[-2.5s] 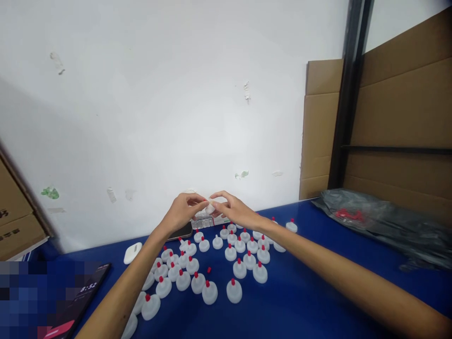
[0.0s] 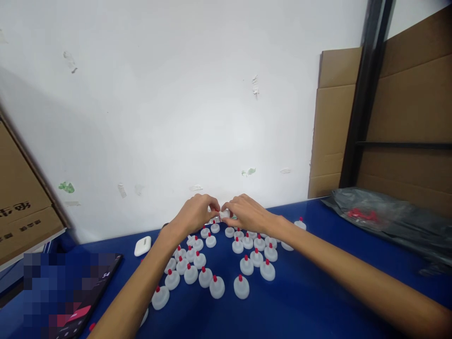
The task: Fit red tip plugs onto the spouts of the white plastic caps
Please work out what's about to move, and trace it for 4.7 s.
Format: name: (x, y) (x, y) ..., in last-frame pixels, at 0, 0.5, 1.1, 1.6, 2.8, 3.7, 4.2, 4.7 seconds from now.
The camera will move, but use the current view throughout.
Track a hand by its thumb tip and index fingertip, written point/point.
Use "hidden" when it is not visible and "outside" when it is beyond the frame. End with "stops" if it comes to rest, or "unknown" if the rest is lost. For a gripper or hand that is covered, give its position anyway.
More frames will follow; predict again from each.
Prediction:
white plastic spout cap: (225, 215) (221, 197) (220, 201) (220, 200) (221, 238) stops
left hand: (220, 213)/(220, 216) (223, 192)/(223, 190) (225, 196)/(219, 200) (225, 196)/(222, 203) (192, 227)/(190, 226) (167, 202)/(165, 202) (156, 201)/(156, 201) (174, 192)/(175, 193)
right hand: (223, 220)/(223, 213) (219, 204)/(217, 196) (217, 204)/(217, 196) (217, 205)/(217, 197) (220, 243)/(220, 239) (230, 202)/(233, 207) (264, 185)/(266, 182) (265, 188)/(266, 183)

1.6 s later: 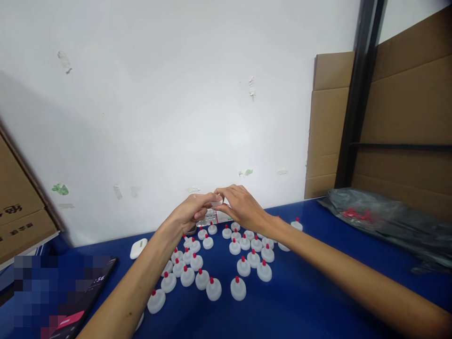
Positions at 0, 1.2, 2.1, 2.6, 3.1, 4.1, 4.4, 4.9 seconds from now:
white plastic spout cap: (217, 202) (218, 239) (220, 242) (220, 242) (220, 242) (220, 242) (220, 242) hidden
left hand: (222, 197)/(218, 204) (189, 228)/(187, 228) (164, 204)/(162, 204) (153, 203)/(153, 203) (171, 193)/(172, 195) unknown
right hand: (213, 206)/(214, 198) (217, 245)/(217, 241) (227, 203)/(231, 208) (261, 186)/(263, 183) (262, 189)/(263, 184) (252, 211)/(250, 203) (243, 218)/(240, 210) (231, 227)/(229, 219)

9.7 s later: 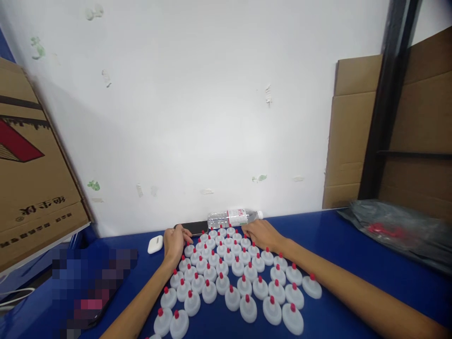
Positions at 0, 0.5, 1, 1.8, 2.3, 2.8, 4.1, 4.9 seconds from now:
left hand: (190, 222)/(188, 222) (185, 221)/(182, 221) (180, 222)/(177, 222) (182, 222)/(179, 221) (183, 223)/(180, 222) (181, 221)/(178, 219) stops

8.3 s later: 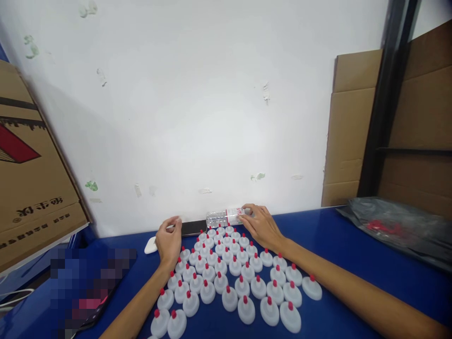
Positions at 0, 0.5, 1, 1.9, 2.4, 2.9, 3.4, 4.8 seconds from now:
right hand: (241, 221)/(239, 213) (241, 226)/(241, 218) (243, 233)/(242, 225) (246, 236)/(246, 228) (246, 237)/(246, 229) unknown

